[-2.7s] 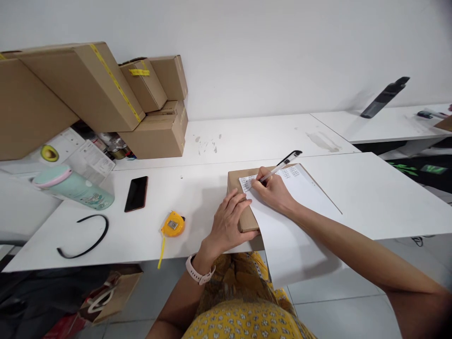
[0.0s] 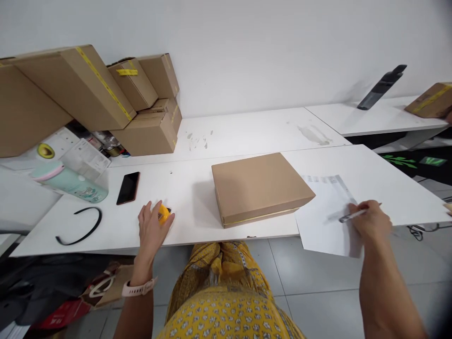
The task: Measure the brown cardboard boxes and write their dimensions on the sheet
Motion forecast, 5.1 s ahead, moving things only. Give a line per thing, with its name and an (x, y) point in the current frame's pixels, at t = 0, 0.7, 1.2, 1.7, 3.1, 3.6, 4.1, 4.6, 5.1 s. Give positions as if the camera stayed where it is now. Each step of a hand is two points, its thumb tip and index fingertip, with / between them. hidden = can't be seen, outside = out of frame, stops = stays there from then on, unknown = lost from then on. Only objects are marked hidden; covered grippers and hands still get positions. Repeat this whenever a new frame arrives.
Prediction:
brown cardboard box with yellow tape: (258, 188) (250, 189) (221, 194) (221, 194) (221, 194) (221, 194) (221, 194) (221, 194) (234, 214)
black and clear pen: (357, 213) (293, 207) stops
yellow tape measure: (163, 214) (167, 210) (192, 242) (150, 189) (159, 195) (237, 255) (240, 267) (164, 255) (148, 263)
left hand: (172, 214)/(163, 202) (168, 206)/(170, 196) (207, 245)/(220, 218) (164, 179)/(175, 177) (172, 192)/(187, 178) (252, 248)/(251, 231) (255, 253)/(255, 239) (181, 242)/(177, 223) (173, 235)/(177, 208)
right hand: (344, 203)/(353, 207) (296, 187)/(292, 177) (218, 229)/(233, 246) (286, 165)/(295, 179) (280, 162)/(282, 174) (231, 155)/(238, 162) (228, 162)/(239, 168) (295, 186)/(282, 178) (273, 183)/(276, 178)

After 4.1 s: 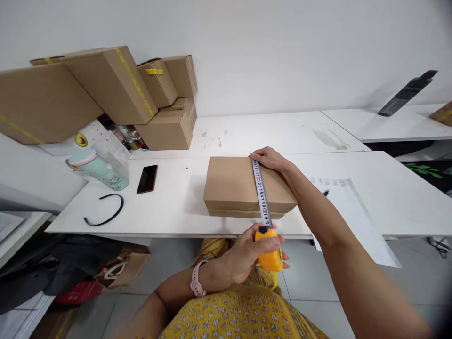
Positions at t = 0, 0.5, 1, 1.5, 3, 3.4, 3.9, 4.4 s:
brown cardboard box with yellow tape: (247, 186) (247, 186) (257, 192) (257, 190) (251, 205) (251, 205) (251, 205) (245, 184)
yellow tape measure: (268, 249) (195, 228) (196, 215) (236, 273) (241, 297) (257, 306) (173, 257) (187, 224)
left hand: (281, 238)/(276, 229) (204, 227)/(198, 211) (203, 216)/(204, 194) (246, 283)/(252, 247) (243, 284)/(262, 274) (262, 299)/(271, 281) (176, 263)/(178, 222) (193, 227)/(189, 205)
right hand: (248, 157)/(258, 164) (315, 184)/(300, 177) (296, 178)/(297, 175) (295, 172)/(280, 164) (268, 172)/(255, 164) (268, 173)/(255, 166) (303, 169)/(298, 157) (279, 207)/(296, 174)

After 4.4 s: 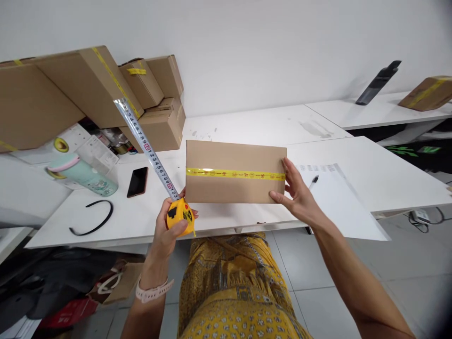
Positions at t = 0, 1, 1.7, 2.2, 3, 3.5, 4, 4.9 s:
brown cardboard box with yellow tape: (237, 172) (224, 178) (224, 178) (224, 176) (242, 149) (246, 148) stops
white sheet of paper: (338, 202) (338, 202) (332, 200) (321, 205) (261, 220) (257, 214) (257, 205) (257, 205)
black and clear pen: (312, 184) (312, 184) (310, 189) (301, 195) (243, 216) (240, 218) (254, 202) (268, 191)
yellow tape measure: (180, 218) (211, 263) (171, 210) (169, 202) stops
left hand: (186, 219)/(182, 200) (212, 277)/(215, 232) (178, 212)/(169, 198) (219, 207)/(211, 184) (227, 157)/(226, 147) (236, 219)/(232, 202) (236, 237)/(238, 208) (244, 219)/(248, 204)
right hand: (272, 192)/(285, 158) (294, 217)/(286, 214) (315, 179)/(325, 175) (303, 186)/(307, 180) (246, 203)/(250, 192) (245, 203)/(244, 200) (267, 209)/(262, 200) (245, 186)/(249, 186)

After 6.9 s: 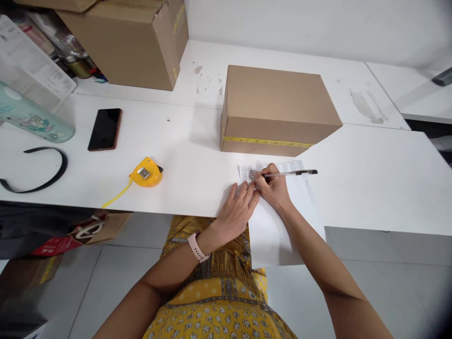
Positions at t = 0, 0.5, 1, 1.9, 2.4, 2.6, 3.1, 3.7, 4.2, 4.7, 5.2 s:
black and clear pen: (286, 173) (286, 173) (288, 173) (290, 172) (287, 172) (287, 172) (287, 171) (289, 171) (290, 171) (290, 171) (335, 193)
right hand: (255, 173)/(263, 178) (256, 174)/(263, 179) (257, 174)/(264, 178) (259, 174)/(265, 178) (258, 174)/(265, 178) (258, 173)/(265, 177) (258, 174)/(265, 178) (259, 173)/(267, 177) (260, 173)/(267, 176) (261, 172)/(268, 176) (340, 183)/(333, 176)

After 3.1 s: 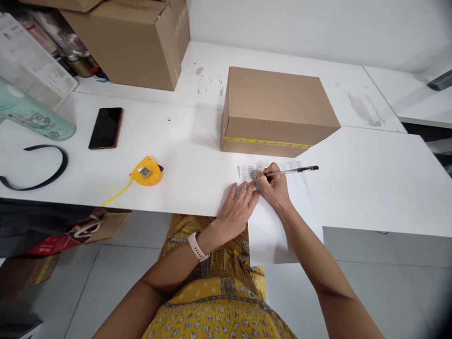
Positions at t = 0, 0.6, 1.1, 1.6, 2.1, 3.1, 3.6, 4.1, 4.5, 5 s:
brown cardboard box with yellow tape: (276, 111) (276, 111) (276, 111) (276, 111) (276, 111) (276, 111) (276, 111) (276, 111) (324, 102) (313, 185)
black and clear pen: (287, 171) (289, 171) (289, 171) (290, 171) (334, 193) stops
yellow tape measure: (147, 171) (147, 171) (147, 171) (147, 171) (147, 171) (152, 169) (185, 166) (211, 131) (199, 139) (169, 256)
left hand: (246, 208)/(257, 191) (246, 208)/(257, 191) (246, 207)/(257, 192) (245, 208)/(257, 191) (242, 212)/(257, 191) (166, 175)/(146, 151) (199, 174)/(187, 150) (207, 114)/(214, 118) (186, 127)/(206, 113) (159, 310)/(191, 200)
right hand: (258, 174)/(265, 178) (259, 173)/(267, 177) (260, 173)/(267, 176) (261, 172)/(268, 176) (339, 183)/(332, 177) (263, 190)/(261, 176) (262, 188)/(259, 174) (335, 142)/(333, 135) (408, 153)/(398, 112) (401, 243)/(408, 219)

